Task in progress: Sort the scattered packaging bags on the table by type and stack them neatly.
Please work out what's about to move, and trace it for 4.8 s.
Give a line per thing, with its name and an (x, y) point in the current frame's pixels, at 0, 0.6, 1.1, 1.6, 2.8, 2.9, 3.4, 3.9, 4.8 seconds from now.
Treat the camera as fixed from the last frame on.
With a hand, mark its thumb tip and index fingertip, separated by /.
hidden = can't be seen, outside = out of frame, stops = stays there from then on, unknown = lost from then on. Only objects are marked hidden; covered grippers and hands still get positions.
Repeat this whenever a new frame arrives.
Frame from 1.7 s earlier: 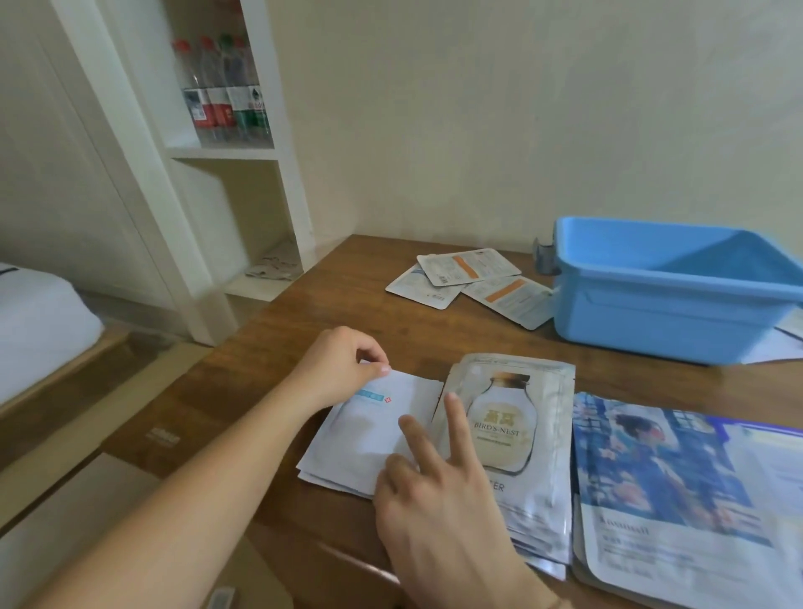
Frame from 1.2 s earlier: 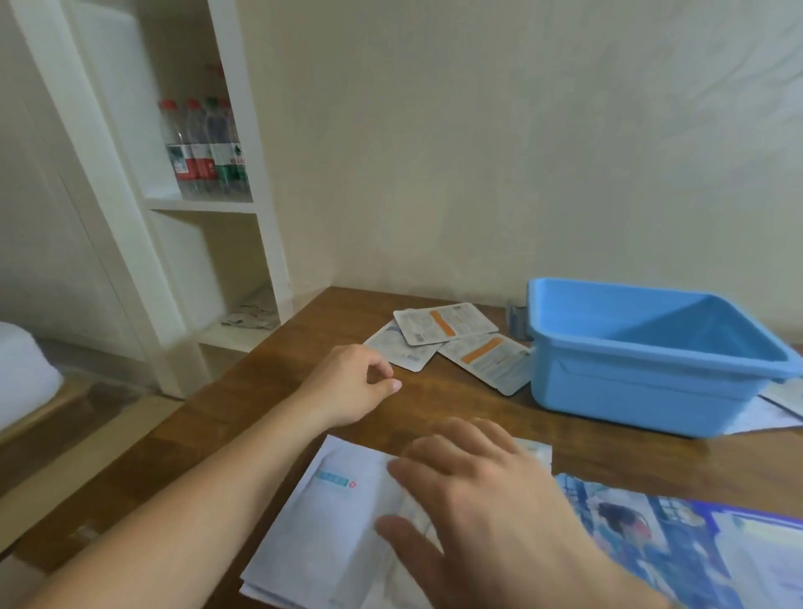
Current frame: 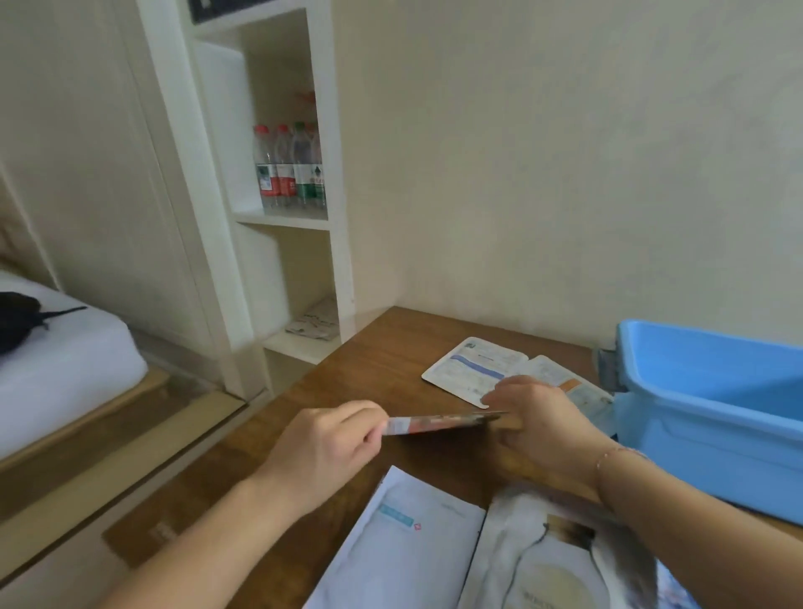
orange illustrated mask packet: (439, 423) (424, 433) outside outside hidden hidden hidden hidden outside
left hand: (385, 434)/(385, 424) (378, 486)/(357, 425) outside outside outside outside outside outside outside
right hand: (491, 430)/(475, 405) (444, 349)/(444, 353) (740, 519)/(740, 520) (758, 593)/(752, 593) outside outside outside unknown

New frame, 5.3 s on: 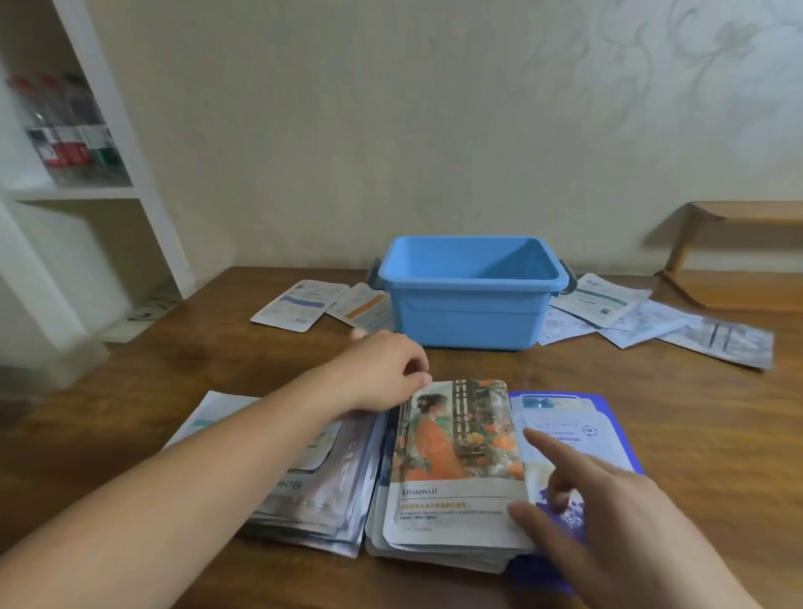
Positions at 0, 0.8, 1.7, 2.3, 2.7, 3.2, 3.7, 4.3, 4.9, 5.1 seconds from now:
orange illustrated mask packet: (457, 465) (442, 463) hidden hidden hidden (459, 448) stops
silver bird's nest mask packet: (720, 339) (720, 339) (725, 333) outside outside (595, 422) (298, 417) (289, 434) (308, 435) (305, 434)
left hand: (433, 373)/(432, 373) (476, 390)/(468, 383) (701, 370)/(693, 340) (739, 380)/(768, 376) (768, 374)/(760, 373) (512, 329)/(514, 318) (330, 343)/(333, 338) (305, 350)/(299, 331) (273, 389)/(290, 393) (268, 393)/(298, 395)
right hand: (503, 486)/(501, 422) (473, 528)/(505, 486) (782, 356)/(765, 359) outside outside (666, 515)/(644, 472) (316, 467)/(321, 445) (308, 457)/(335, 421) (322, 474)/(388, 464) (305, 499)/(380, 469)

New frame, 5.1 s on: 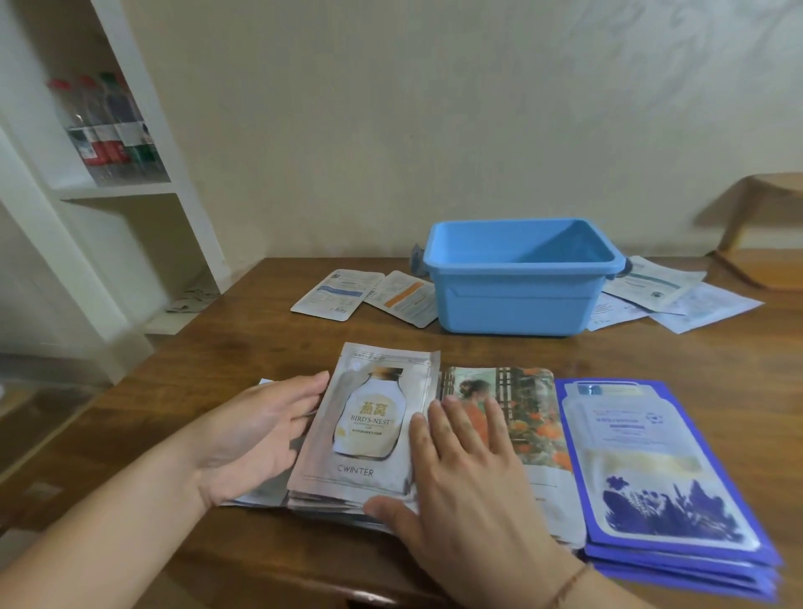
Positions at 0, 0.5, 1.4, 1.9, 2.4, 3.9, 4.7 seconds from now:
silver bird's nest mask packet: (369, 421) (373, 423) (385, 413) stops
green illustrated mask packet: (652, 283) (652, 283) (652, 283) (679, 300) outside (489, 440) (490, 472)
white mask packet with teal label: (705, 306) (705, 306) (705, 306) (705, 306) (705, 306) (705, 306) (752, 371)
left hand: (333, 381)/(358, 383) (346, 384)/(355, 386) (707, 348)/(662, 309) (690, 351)/(662, 294) (787, 339)/outside (498, 358)/(497, 363) (732, 388)/(715, 354)
right hand: (373, 484)/(438, 456) (373, 473)/(440, 447) (672, 324)/(669, 307) (699, 363)/(683, 334) outside (548, 495)/(545, 480) (734, 403)/(732, 382)

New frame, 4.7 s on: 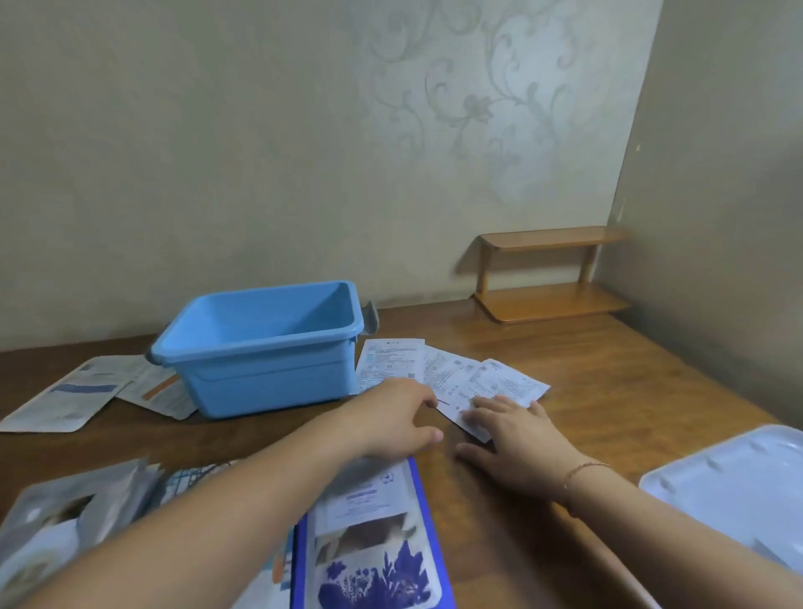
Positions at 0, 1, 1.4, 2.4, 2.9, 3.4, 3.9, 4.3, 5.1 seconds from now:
white mask packet with teal label: (496, 393) (566, 599) (563, 459) (259, 430) outside outside outside outside outside
white mask packet with teal label: (447, 370) (447, 370) (447, 370) (447, 370) (447, 370) (447, 370) (447, 370) (447, 370) (478, 417)
left hand: (443, 428)/(439, 396) (526, 518)/(564, 527) (535, 442)/(564, 439) (185, 366)/(190, 333) outside outside outside outside outside/(512, 541)
right hand: (451, 440)/(459, 416) (574, 531)/(538, 541) (556, 394)/(558, 378) (267, 458)/(265, 386) outside outside outside outside (466, 481)/(475, 466)

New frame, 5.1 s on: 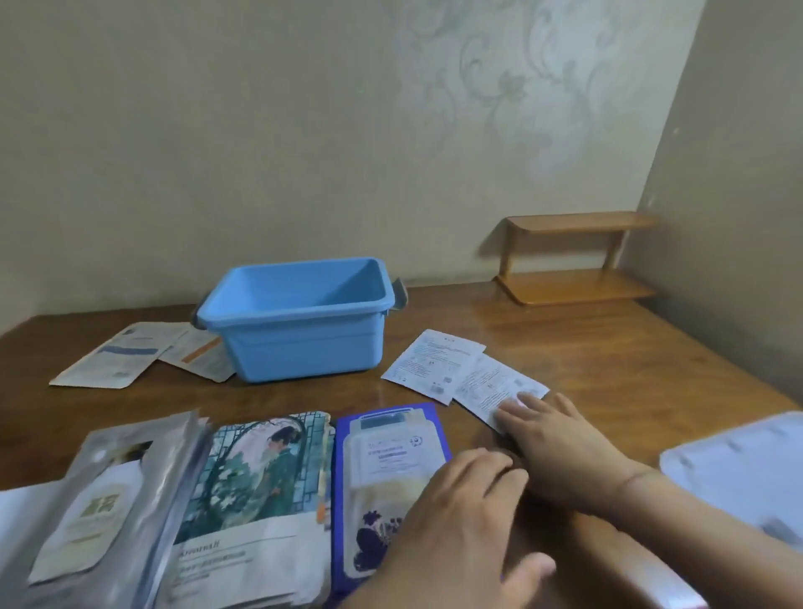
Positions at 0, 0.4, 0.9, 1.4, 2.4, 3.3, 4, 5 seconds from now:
white mask packet with teal label: (499, 390) (572, 525) (643, 530) (601, 558) outside outside hidden hidden
white mask packet with teal label: (434, 364) (434, 364) (434, 364) (434, 364) hidden hidden (528, 421) (583, 528)
left hand: (560, 578)/(537, 497) outside/(564, 512) (586, 502)/(602, 481) (569, 470)/(561, 452) outside (24, 478)/(22, 479) (530, 497)/(510, 420) (578, 546)/(596, 536)
right hand: (493, 443)/(499, 433) outside/(610, 598) (782, 553)/(788, 565) outside/(713, 579) outside outside (519, 475)/(522, 429) (564, 416)/(559, 403)

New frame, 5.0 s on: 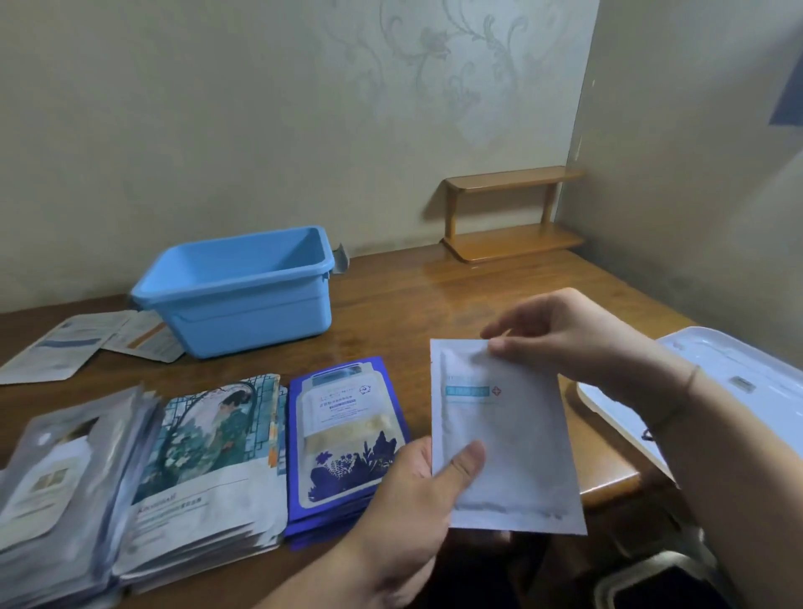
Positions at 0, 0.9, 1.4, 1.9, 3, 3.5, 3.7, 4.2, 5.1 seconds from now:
white mask packet with teal label: (502, 434) outside outside outside outside stops
blue illustrated mask packet: (65, 347) (65, 347) (65, 347) (65, 347) outside outside outside outside outside
left hand: (495, 447)/(514, 440) outside outside outside outside outside outside outside outside
right hand: (486, 345)/(483, 335) outside outside outside outside outside outside outside outside

